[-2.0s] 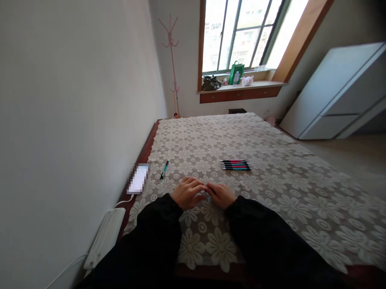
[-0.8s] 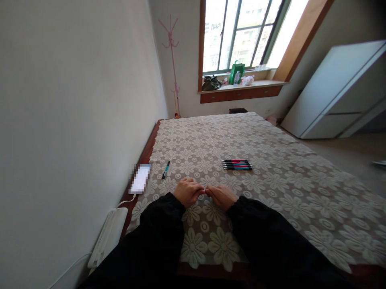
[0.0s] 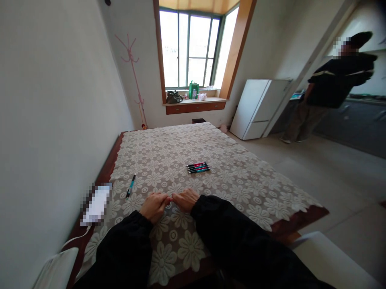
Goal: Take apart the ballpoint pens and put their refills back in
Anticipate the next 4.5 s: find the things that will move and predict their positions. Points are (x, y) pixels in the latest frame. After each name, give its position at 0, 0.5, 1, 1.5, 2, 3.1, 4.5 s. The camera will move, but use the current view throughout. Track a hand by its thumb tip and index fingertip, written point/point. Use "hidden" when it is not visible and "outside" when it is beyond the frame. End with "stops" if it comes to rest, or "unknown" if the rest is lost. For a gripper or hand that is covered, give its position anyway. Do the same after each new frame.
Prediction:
teal and black ballpoint pen: (170, 198) (165, 199) (159, 199) (161, 197) (161, 195) (170, 191) (178, 186)
left hand: (169, 199)/(168, 206) (169, 201)/(166, 206) (168, 198)/(163, 207) (171, 200)/(170, 196) (170, 200)/(170, 198) (164, 195)/(167, 195) (162, 195)/(167, 193)
right hand: (172, 201)/(176, 200) (174, 201)/(179, 201) (173, 200)/(176, 200) (176, 196)/(174, 196) (174, 197)/(172, 198) (179, 191)/(176, 191) (179, 192)/(173, 194)

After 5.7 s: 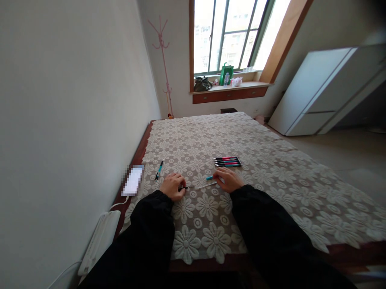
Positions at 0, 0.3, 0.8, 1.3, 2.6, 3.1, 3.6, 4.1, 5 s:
teal and black ballpoint pen: (211, 177) (211, 177) (211, 177) (211, 177) (211, 177) (213, 178) (218, 186) (207, 185) (204, 184)
thin white pen refill: (206, 185) (202, 187) (205, 187) (204, 187) (198, 189) (200, 189) (201, 188) (197, 186) (197, 185)
black pen grip section: (183, 188) (181, 180) hidden hidden hidden hidden hidden hidden hidden
left hand: (184, 190)/(184, 187) (180, 181)/(182, 181) (188, 189)/(190, 186) (190, 189)/(190, 189) (193, 190)/(192, 190) (189, 187)/(191, 184) (192, 191)/(190, 192) (193, 188)/(193, 189) (192, 187)/(194, 185)
right hand: (216, 178)/(213, 180) (210, 187)/(209, 188) (215, 176)/(213, 177) (214, 179)/(212, 180) (203, 188)/(204, 189) (213, 178)/(210, 176) (219, 188)/(216, 187) (207, 188)/(205, 187) (206, 187)/(203, 185)

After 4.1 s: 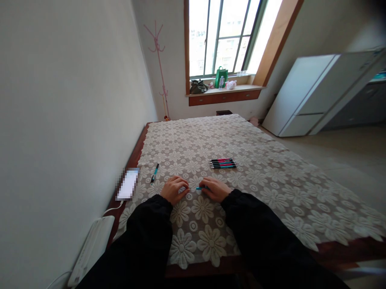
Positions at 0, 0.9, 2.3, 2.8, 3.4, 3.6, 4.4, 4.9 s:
teal and black ballpoint pen: (200, 188) (198, 187) (199, 184) (199, 185) (195, 189) (194, 188) (192, 188) (191, 188)
left hand: (189, 190)/(188, 191) (187, 189)/(190, 188) (179, 186)/(179, 182) (184, 187)/(187, 185) (190, 191)/(190, 188) stops

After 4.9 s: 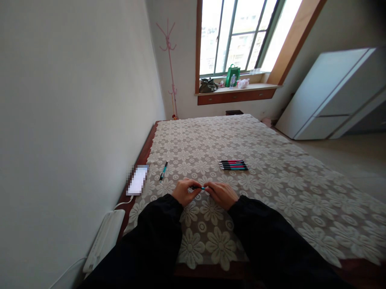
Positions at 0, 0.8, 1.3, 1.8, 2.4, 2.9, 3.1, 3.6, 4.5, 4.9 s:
teal and black ballpoint pen: (202, 188) (203, 189) (203, 187) (206, 183) (207, 186) (231, 171) stops
teal and black ballpoint pen: (163, 171) (163, 171) (163, 171) (163, 171) (163, 171) (165, 168) (170, 169) (200, 177) (200, 187) (200, 186)
left hand: (200, 191)/(202, 188) (201, 192)/(202, 190) (198, 190)/(200, 189) (195, 183)/(196, 191) (197, 186)/(195, 190) (165, 175)/(161, 167) (166, 175)/(168, 168) (196, 184)/(197, 180) (165, 171)/(159, 166) (171, 171)/(167, 165)
right hand: (205, 190)/(205, 189) (207, 189)/(208, 192) (208, 190)/(207, 191) (212, 184)/(211, 186) (210, 186)/(211, 189) (235, 171)/(234, 169) (228, 173)/(227, 172) (200, 180)/(198, 184) (202, 188)/(203, 189) (202, 187)/(203, 190)

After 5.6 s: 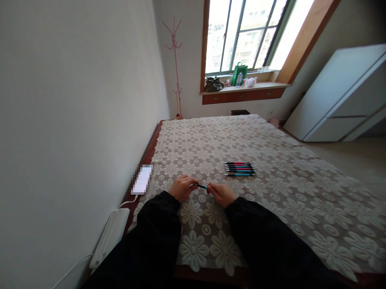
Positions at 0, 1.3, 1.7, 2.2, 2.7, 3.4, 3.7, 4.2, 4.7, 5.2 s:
teal and black ballpoint pen: (204, 187) (202, 188) (202, 189) (204, 190) (214, 184) (221, 178) (221, 178) (221, 178) (215, 181) (216, 184)
thin white pen refill: hidden hidden hidden hidden hidden (199, 186) (204, 187) (202, 187) (211, 191) (210, 190)
right hand: (208, 187)/(208, 194) (206, 190)/(205, 191) (206, 192)/(203, 191) (206, 191)/(204, 191) (215, 185)/(211, 184) (210, 189)/(202, 188) (213, 189)/(202, 187) (211, 190)/(201, 188) (219, 182)/(214, 180) (219, 183)/(215, 183)

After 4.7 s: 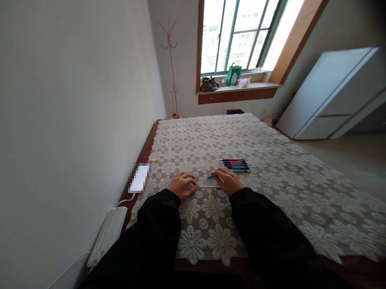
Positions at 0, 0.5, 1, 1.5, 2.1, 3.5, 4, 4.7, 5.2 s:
teal and black ballpoint pen: (211, 177) (212, 180) (216, 179) (218, 177) hidden (223, 176) (219, 177) (218, 187) (206, 186)
left hand: (195, 190)/(196, 187) (190, 189)/(194, 186) (188, 190)/(194, 186) (185, 184)/(192, 182) (194, 189)/(194, 188) (197, 190)/(197, 189) stops
right hand: (215, 178)/(210, 177) (214, 179)/(211, 179) (220, 177)/(215, 178) (218, 177)/(215, 176) (210, 185)/(210, 187) (205, 189)/(204, 190) (218, 178)/(216, 176) (216, 190)/(215, 189) (204, 190)/(202, 189)

